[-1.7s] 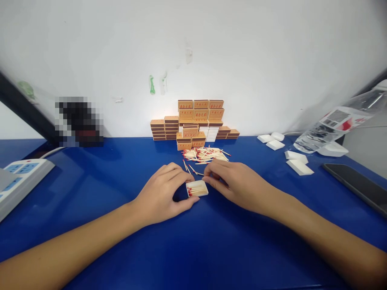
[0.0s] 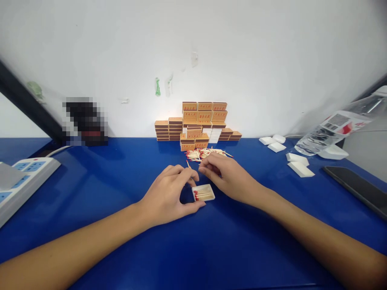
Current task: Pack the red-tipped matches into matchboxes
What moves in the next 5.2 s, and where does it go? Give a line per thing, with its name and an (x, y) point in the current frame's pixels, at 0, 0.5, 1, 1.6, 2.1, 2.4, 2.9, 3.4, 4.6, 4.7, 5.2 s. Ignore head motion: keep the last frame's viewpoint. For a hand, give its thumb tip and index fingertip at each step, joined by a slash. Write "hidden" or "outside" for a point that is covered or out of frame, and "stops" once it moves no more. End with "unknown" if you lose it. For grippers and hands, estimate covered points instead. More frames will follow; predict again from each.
white matchbox tray: (203, 193) (201, 189) (211, 216) (213, 227) (222, 240) (212, 210) (200, 188) (203, 190) stops
red-tipped match: (189, 166) (187, 168) (185, 169) (192, 167) (188, 176) (194, 173) hidden hidden hidden hidden hidden
red-tipped match: hidden hidden hidden hidden hidden hidden hidden hidden (204, 164) (204, 165) (211, 167)
left hand: (202, 202)/(197, 185) (200, 196)/(193, 181) (207, 226)/(204, 205) (215, 240)/(210, 222) (218, 250)/(215, 239) (211, 223)/(204, 204) (199, 195)/(191, 175) (202, 199)/(201, 181) stops
right hand: (200, 171)/(202, 176) (209, 167)/(212, 173) (196, 171)/(184, 167) (198, 169)/(201, 173) (184, 180)/(191, 177) (201, 172)/(202, 176) (206, 182)/(205, 186) (229, 161)/(229, 164) (212, 165)/(213, 165) (213, 165)/(213, 168) (220, 166)/(223, 170)

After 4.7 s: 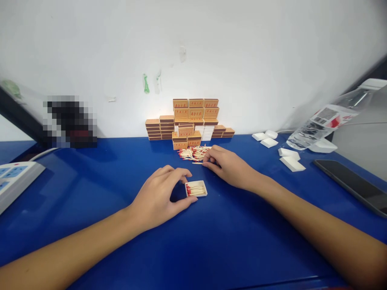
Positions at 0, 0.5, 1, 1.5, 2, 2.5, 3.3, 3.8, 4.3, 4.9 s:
red-tipped match: (197, 164) (204, 165) (200, 167) (202, 171) (203, 174) (203, 174) hidden hidden hidden hidden
red-tipped match: hidden hidden hidden hidden hidden hidden hidden (215, 161) (205, 173) (207, 187)
right hand: (206, 163)/(207, 166) (213, 164)/(216, 169) (203, 180)/(207, 184) (201, 166)/(210, 171) (209, 171)/(211, 173) (209, 170)/(211, 175) (223, 154)/(224, 155) (218, 162)/(223, 166) (209, 177)/(214, 179) (201, 190)/(204, 184)

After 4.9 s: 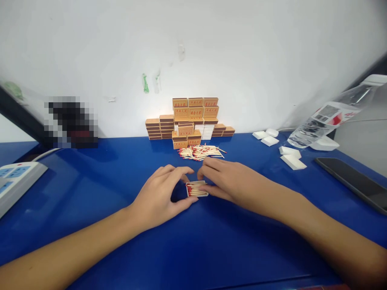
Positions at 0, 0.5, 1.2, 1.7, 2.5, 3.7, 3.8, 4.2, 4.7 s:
red-tipped match: (207, 185) (209, 198) (216, 192) (206, 184) (184, 185) (205, 181) (204, 181) hidden hidden
left hand: (195, 197)/(194, 174) (194, 196)/(191, 182) (193, 195)/(191, 178) (193, 193)/(191, 177) (196, 198)/(191, 175) (195, 198)/(192, 169) stops
right hand: (200, 188)/(204, 183) (205, 184)/(209, 186) (224, 186)/(214, 188) (211, 183)/(213, 186) (202, 187)/(200, 189) (200, 184)/(200, 186) (199, 184)/(198, 186) (199, 187)/(200, 189) (200, 187)/(200, 190)

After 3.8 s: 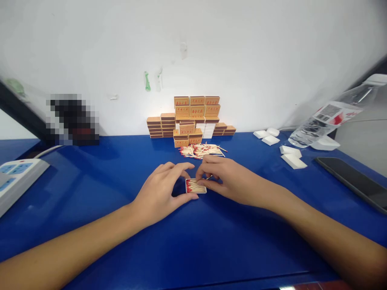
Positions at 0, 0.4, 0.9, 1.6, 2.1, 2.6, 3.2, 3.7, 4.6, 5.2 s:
right hand: (201, 181)/(200, 184) (200, 184)/(201, 187) (201, 185)/(201, 188) (199, 189)/(201, 190) (201, 185)/(199, 187) (197, 189)/(199, 189) (200, 187)/(201, 189) (198, 185)/(202, 186) (200, 187)/(202, 190) (198, 191)/(200, 194)

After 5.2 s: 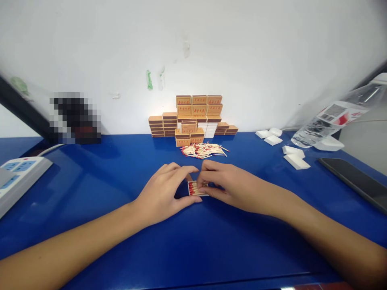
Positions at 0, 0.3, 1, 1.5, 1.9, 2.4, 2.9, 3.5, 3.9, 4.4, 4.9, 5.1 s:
red-tipped match: hidden hidden (218, 159) (196, 183) hidden hidden hidden hidden hidden hidden hidden hidden
red-tipped match: hidden hidden hidden hidden hidden hidden (215, 153) (199, 182) hidden hidden hidden hidden
red-tipped match: hidden hidden hidden hidden hidden hidden hidden hidden hidden (224, 149) (202, 174) (200, 178)
left hand: (200, 200)/(199, 172) (202, 200)/(198, 175) (197, 197)/(194, 183) (197, 195)/(192, 186) (197, 195)/(192, 186) (198, 195)/(194, 184) (199, 194)/(194, 183) (198, 194)/(192, 184) (198, 194)/(192, 184) (199, 191)/(193, 181) stops
right hand: (200, 190)/(201, 193) (216, 160)/(215, 163) (220, 157)/(224, 161) (202, 180)/(203, 186) (205, 180)/(203, 187) (217, 153)/(219, 156) (221, 153)/(221, 156) (205, 181)/(207, 183) (206, 176)/(204, 179) (226, 154)/(229, 155) (209, 170)/(212, 174) (205, 178)/(207, 180)

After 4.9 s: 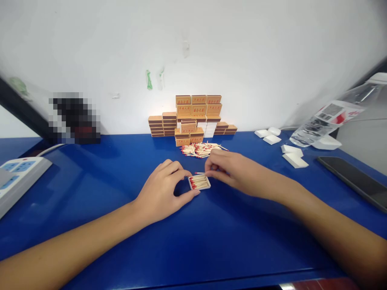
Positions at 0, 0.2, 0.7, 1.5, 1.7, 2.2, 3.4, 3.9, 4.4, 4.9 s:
red-tipped match: hidden hidden hidden (207, 150) (206, 149) (198, 181) hidden hidden hidden hidden
red-tipped match: hidden hidden hidden hidden hidden hidden (206, 158) (205, 158) (198, 178) hidden
right hand: (208, 170)/(211, 173) (204, 177)/(207, 179) (205, 178)/(207, 180) (207, 152)/(209, 152) (210, 152)/(212, 153) (204, 180)/(203, 182) (213, 157)/(212, 159) (212, 156)/(212, 159) (204, 176)/(206, 180) (206, 183)/(208, 188)

